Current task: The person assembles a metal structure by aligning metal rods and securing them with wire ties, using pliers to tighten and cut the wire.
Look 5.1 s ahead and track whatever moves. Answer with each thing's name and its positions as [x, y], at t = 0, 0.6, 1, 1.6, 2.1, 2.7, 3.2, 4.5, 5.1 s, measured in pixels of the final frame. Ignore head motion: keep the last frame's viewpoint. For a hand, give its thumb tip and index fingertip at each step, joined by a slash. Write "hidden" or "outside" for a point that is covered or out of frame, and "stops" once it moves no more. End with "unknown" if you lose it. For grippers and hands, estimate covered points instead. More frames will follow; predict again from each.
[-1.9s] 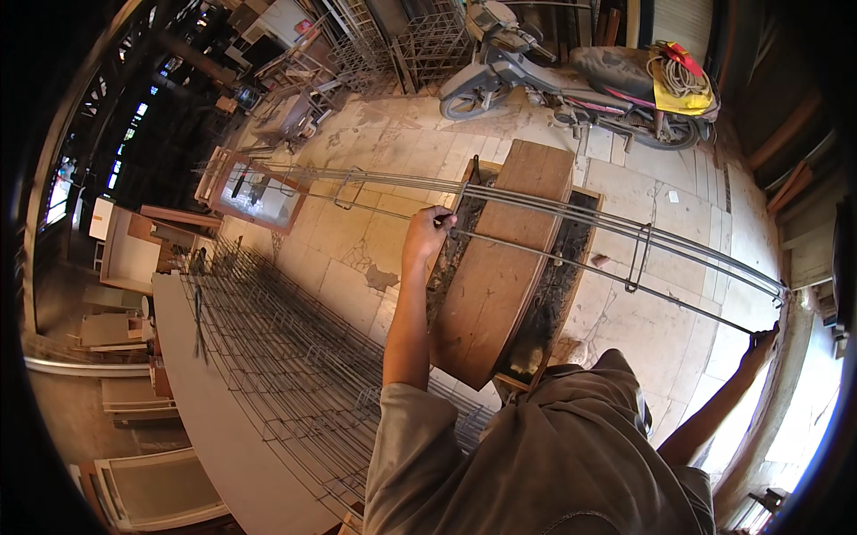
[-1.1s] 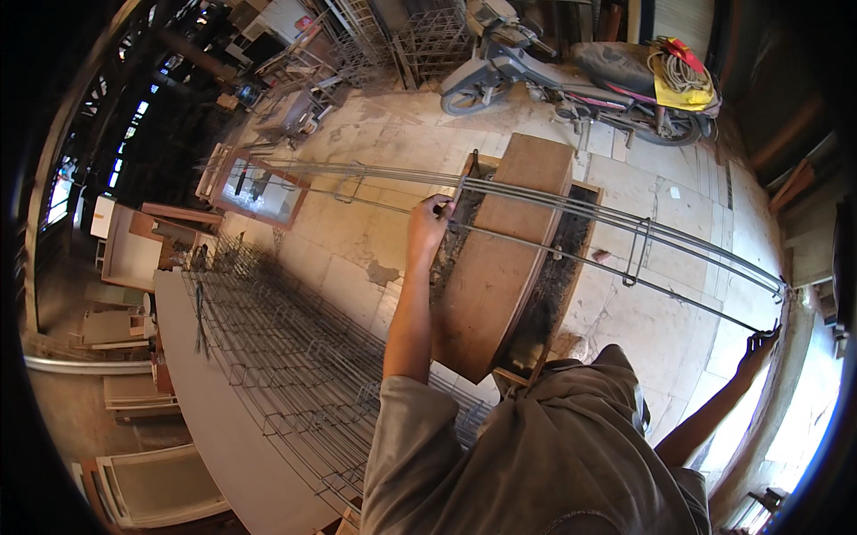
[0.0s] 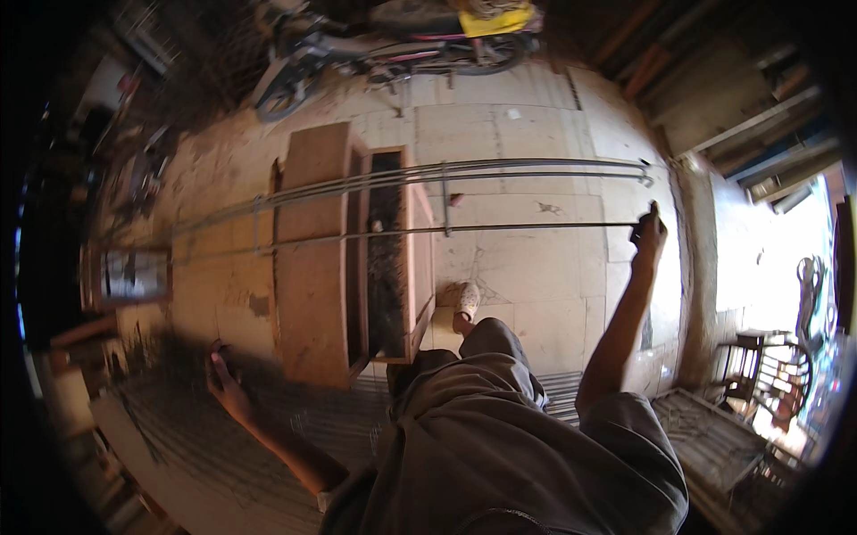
black pliers with orange bands: hidden hidden hidden hidden [103, 276] [103, 276] [103, 276] [111, 265] [130, 253]
thin wooden measuring stick: hidden hidden hidden hidden hidden hidden [77, 291] [77, 269] [93, 270]
long steel rod: [230, 254] [103, 271] stops
left hand: [212, 353]/[220, 342] [218, 419]/[224, 407] [271, 432]/[296, 432] [235, 421]/[258, 420] [228, 363]/[232, 360] [160, 347]/[171, 348] [131, 332]/[138, 332] [89, 268]/[89, 263] [107, 274]/[108, 270]
right hand: [654, 202]/[641, 221] [675, 225]/[661, 223] [292, 422]/[286, 413] [229, 407]/[235, 410] [222, 340]/[224, 342] [145, 334]/[150, 337] [114, 325]/[117, 330] [113, 280]/[112, 280] [132, 269]/[131, 272]

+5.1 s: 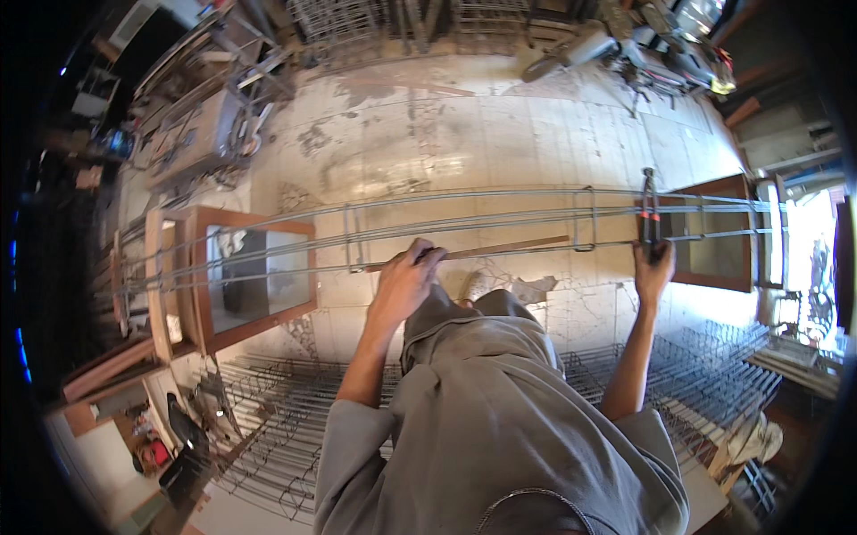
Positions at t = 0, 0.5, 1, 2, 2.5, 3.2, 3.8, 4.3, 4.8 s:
thin wooden measuring stick: [469, 253] [494, 254] [490, 253] [471, 254] hidden hidden [267, 217] [261, 227] [254, 233]
rectangular steel stirrup: [354, 237] [354, 237] [354, 237] [354, 237] [383, 239] [390, 230] stops
left hand: [438, 266]/[443, 255] [456, 265]/[462, 255] [457, 267]/[466, 253] [464, 269]/[472, 251] [479, 275]/[483, 245] [469, 267]/[477, 242] [269, 236]/[265, 225] [268, 257]/[257, 248] [327, 320]/[332, 297]
right hand: [636, 243]/[654, 249] [634, 247]/[653, 252] [634, 246]/[651, 249] [447, 219]/[459, 180] [390, 269]/[366, 200] [395, 265]/[373, 189] [547, 288]/[539, 267] [415, 333]/[412, 323] [351, 319]/[353, 323]

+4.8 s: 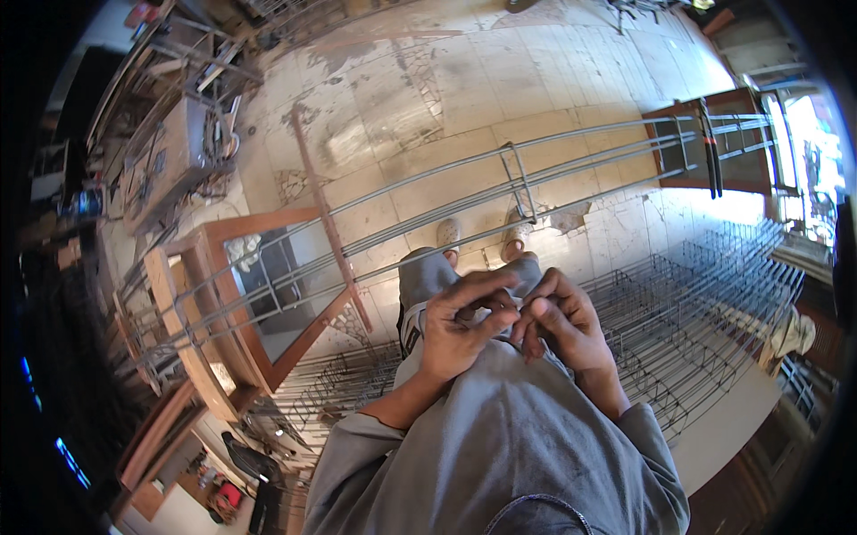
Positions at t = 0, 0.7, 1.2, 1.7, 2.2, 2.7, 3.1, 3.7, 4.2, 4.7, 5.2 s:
thin tie wire: [520, 310] [532, 322] [492, 295] hidden hidden hidden [527, 229] [531, 223] [532, 215] [537, 223] [549, 213]
left hand: [510, 310]/[507, 280] [522, 323]/[522, 309] [493, 286]/[489, 282] [505, 248]/[498, 229] [352, 255]/[337, 239] [491, 285]/[484, 273] [516, 229]/[504, 220] [525, 213]/[518, 209] [528, 216]/[528, 210] [528, 224]/[536, 213] [528, 227]/[533, 214]
right hand: [538, 299]/[533, 303] [524, 325]/[517, 332] [498, 309]/[499, 306] [531, 262]/[533, 258] [524, 268]/[526, 267] [529, 263]/[532, 261] [539, 246]/[544, 250] [532, 248]/[540, 244] [528, 248]/[538, 218] [534, 259]/[539, 232] [565, 209]/[567, 191]

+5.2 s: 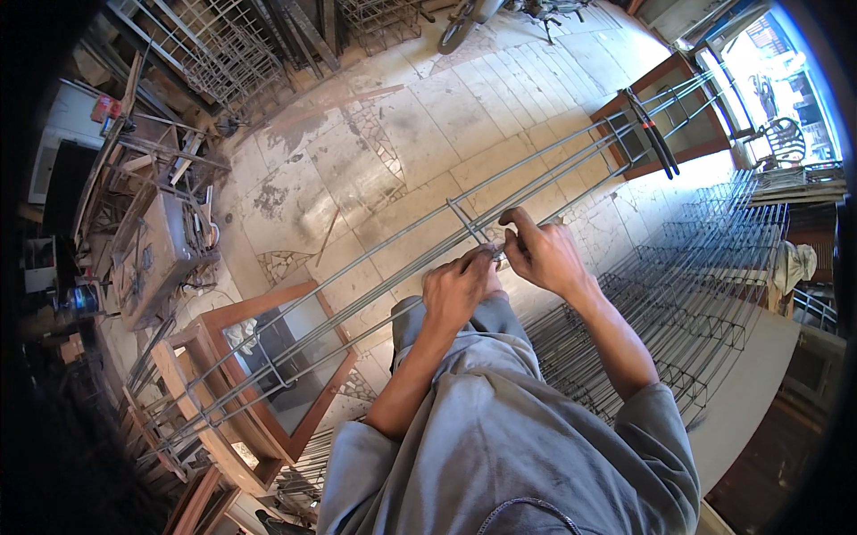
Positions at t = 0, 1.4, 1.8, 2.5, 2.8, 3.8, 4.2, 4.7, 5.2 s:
rectangular steel stirrup: [470, 226] [461, 233] [461, 235] [458, 232] stops
thin tie wire: [498, 247] [493, 222] [484, 255] [481, 256] [484, 255] [497, 254] [495, 256] [475, 249] [500, 248]
right hand: [510, 240]/[508, 224] [528, 217]/[533, 203] [486, 259]/[474, 245] [478, 261]/[472, 261] [480, 262]/[478, 261] [506, 274]/[502, 261] [505, 272]/[501, 259] [485, 253]/[464, 222] [511, 258]/[510, 241]

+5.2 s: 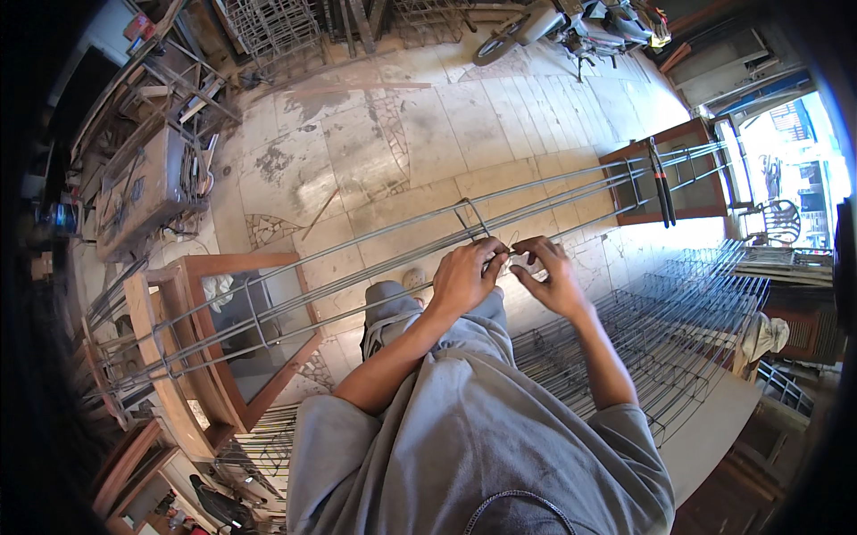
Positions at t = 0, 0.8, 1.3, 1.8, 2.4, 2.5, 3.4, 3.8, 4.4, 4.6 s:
thin wooden measuring stick: [320, 214] [320, 214] [320, 214] [320, 214] [320, 214] [320, 214] [318, 213] [352, 253] [420, 357] [419, 411]
rectangular steel stirrup: [473, 223] [479, 218] [479, 206] [478, 218] hidden hidden hidden hidden hidden hidden
left hand: [505, 258]/[501, 252] [499, 251]/[495, 247] [499, 256]/[499, 250] [499, 281]/[494, 251] [366, 353]/[359, 350] [359, 352]/[356, 350] [418, 293]/[417, 294] [437, 296]/[440, 294] [455, 344]/[454, 344] [454, 358]/[452, 356]
right hand: [520, 264]/[522, 248] [501, 270]/[507, 264] [463, 301]/[488, 254] [550, 307]/[542, 288] [437, 320]/[434, 313] [431, 307]/[431, 300] [328, 200]/[319, 196] [360, 244]/[355, 240] [429, 349]/[420, 348] [434, 397]/[424, 397]

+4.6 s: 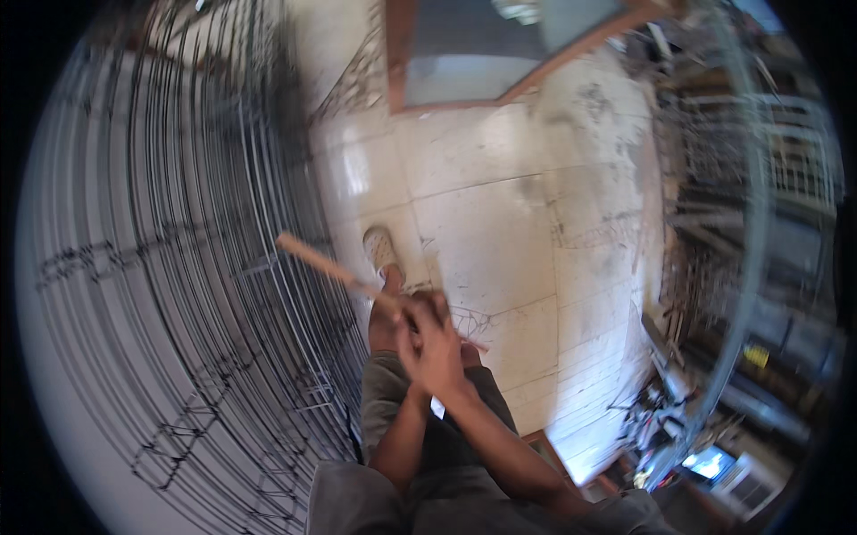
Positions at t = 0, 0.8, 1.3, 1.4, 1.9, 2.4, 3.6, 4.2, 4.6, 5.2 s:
thin wooden measuring stick: [382, 297] [690, 510] [667, 487] [668, 484] [671, 485] [677, 488] [646, 482] [660, 464] [659, 458] [656, 519]
left hand: [419, 323]/[416, 317] [701, 368]/[716, 337] [658, 406]/[687, 390] [657, 411]/[679, 399] [657, 407]/[671, 399] [654, 409]/[670, 397] [649, 402]/[669, 382] [661, 398]/[664, 389] stops
right hand: [402, 320]/[402, 301] [635, 493]/[656, 486] [624, 463]/[643, 456] [623, 462]/[641, 455] [625, 466]/[641, 461] [637, 462]/[643, 462] [598, 470]/[595, 463] [608, 449]/[602, 442] [604, 443]/[596, 437] [613, 493]/[622, 488]

